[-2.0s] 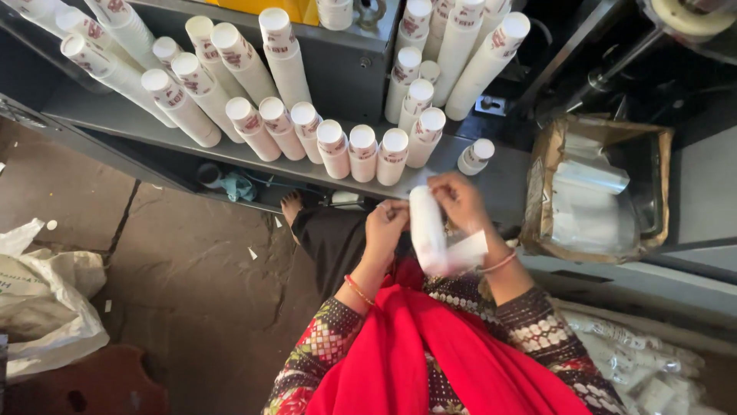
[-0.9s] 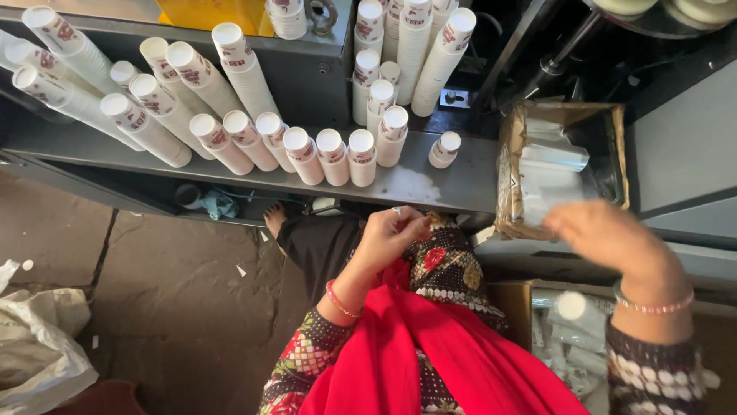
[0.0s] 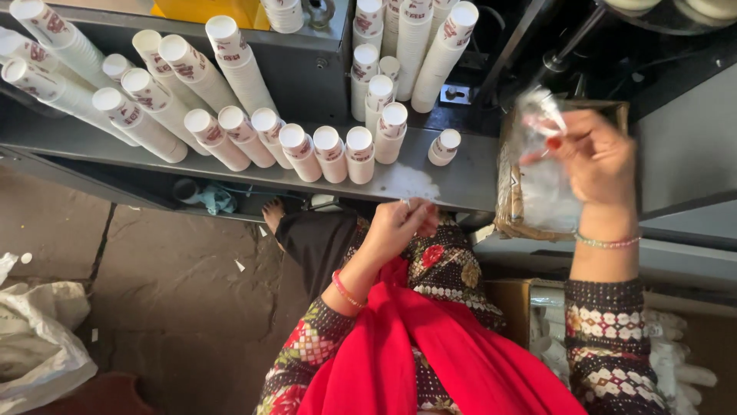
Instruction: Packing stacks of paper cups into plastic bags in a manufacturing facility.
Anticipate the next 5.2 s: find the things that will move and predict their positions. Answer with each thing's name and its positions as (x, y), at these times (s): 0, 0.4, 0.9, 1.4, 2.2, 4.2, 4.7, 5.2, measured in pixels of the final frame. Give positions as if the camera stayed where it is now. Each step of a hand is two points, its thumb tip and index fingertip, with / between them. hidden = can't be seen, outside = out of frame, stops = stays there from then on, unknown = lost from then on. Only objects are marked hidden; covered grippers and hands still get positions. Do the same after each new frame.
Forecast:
stack of paper cups: (390, 133) (390, 133) (386, 150) (384, 166) (384, 166) hidden hidden hidden
clear plastic bag: (539, 129) (441, 228) (418, 252) (408, 237) (442, 248) hidden hidden hidden
left hand: (429, 208)/(434, 211) (414, 196)/(414, 192) (408, 235)/(404, 235) (398, 224)/(404, 204) (408, 225)/(408, 221) (410, 195)/(412, 198) (376, 189)/(378, 195) (360, 148)/(376, 157)
right hand: (555, 137)/(551, 137) (464, 219)/(460, 218) (391, 142)/(393, 124) (406, 242)/(393, 219) (409, 188)/(411, 192) outside unknown

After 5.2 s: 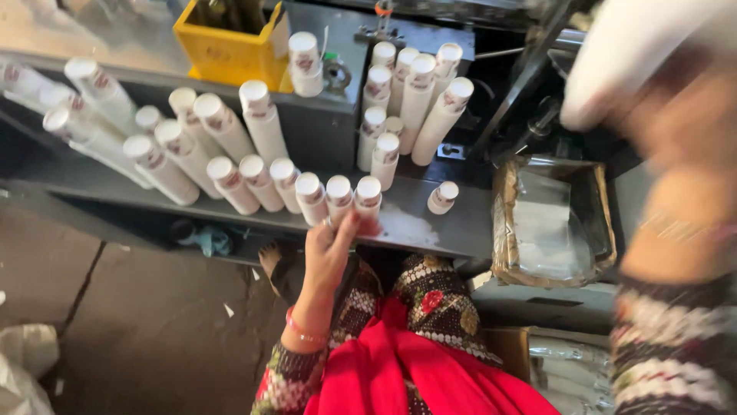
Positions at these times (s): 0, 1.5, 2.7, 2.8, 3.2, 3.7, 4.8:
stack of paper cups: (628, 52) (395, 219) (405, 239) (403, 239) (401, 241) (401, 245) (401, 237)
short stack of paper cups: (442, 197) hidden hidden hidden hidden (437, 220) (417, 214)
left hand: (357, 217)/(370, 224) (380, 247)/(378, 255) (383, 254)/(381, 270) (385, 254)/(384, 270) (401, 251)/(398, 266) (411, 252)/(408, 268) (401, 278)/(396, 294)
right hand: (573, 116)/(573, 55) (392, 241)/(400, 213) (406, 252)/(418, 230) (401, 254)/(415, 233) (417, 251)/(423, 218) (427, 234)/(433, 210) (531, 252)/(529, 249)

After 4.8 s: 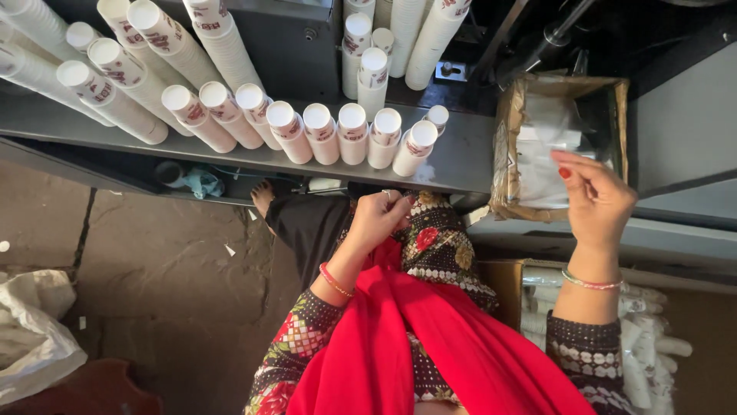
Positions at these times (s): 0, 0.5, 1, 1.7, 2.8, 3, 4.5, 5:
stack of paper cups: (415, 148) (415, 148) (415, 148) (415, 148) (419, 249) (415, 264) hidden hidden
clear plastic bag: hidden (463, 226) (468, 205) (464, 205) (429, 229) (417, 257) hidden hidden
clear plastic bag: hidden hidden hidden hidden hidden hidden (463, 229) (485, 211)
left hand: (413, 198)/(407, 215) (432, 204)/(438, 195) (418, 206)/(429, 185) (429, 209)/(432, 205) (433, 227)/(435, 205) (445, 241)/(433, 229) (428, 229)/(429, 224) (399, 184)/(401, 183)
right hand: (565, 166)/(562, 162) (485, 216)/(476, 214) (440, 208)/(431, 207) (439, 176)/(440, 180) (455, 175)/(458, 172) (434, 262)/(446, 246) (515, 208)/(501, 204) (574, 189)/(560, 190)

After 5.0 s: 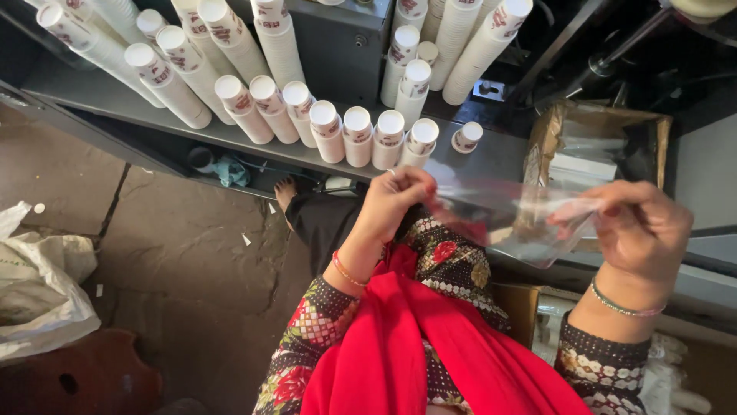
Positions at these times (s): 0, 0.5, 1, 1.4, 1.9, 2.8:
stack of paper cups: (418, 145) (418, 145) (418, 145) (418, 145) (429, 216) (500, 270)
clear plastic bag: (512, 219) (496, 237) (512, 241) (496, 155) (436, 233) (504, 266)
left hand: (428, 186)/(429, 186) (448, 209)/(456, 187) (447, 213)/(439, 215) (409, 143)/(414, 139) (402, 184)/(404, 181) (484, 257)/(488, 242)
right hand: (606, 203)/(592, 203) (454, 223)/(447, 199) (443, 201)/(445, 198) (453, 117)/(458, 112) (424, 163)/(423, 158) (515, 286)/(530, 273)

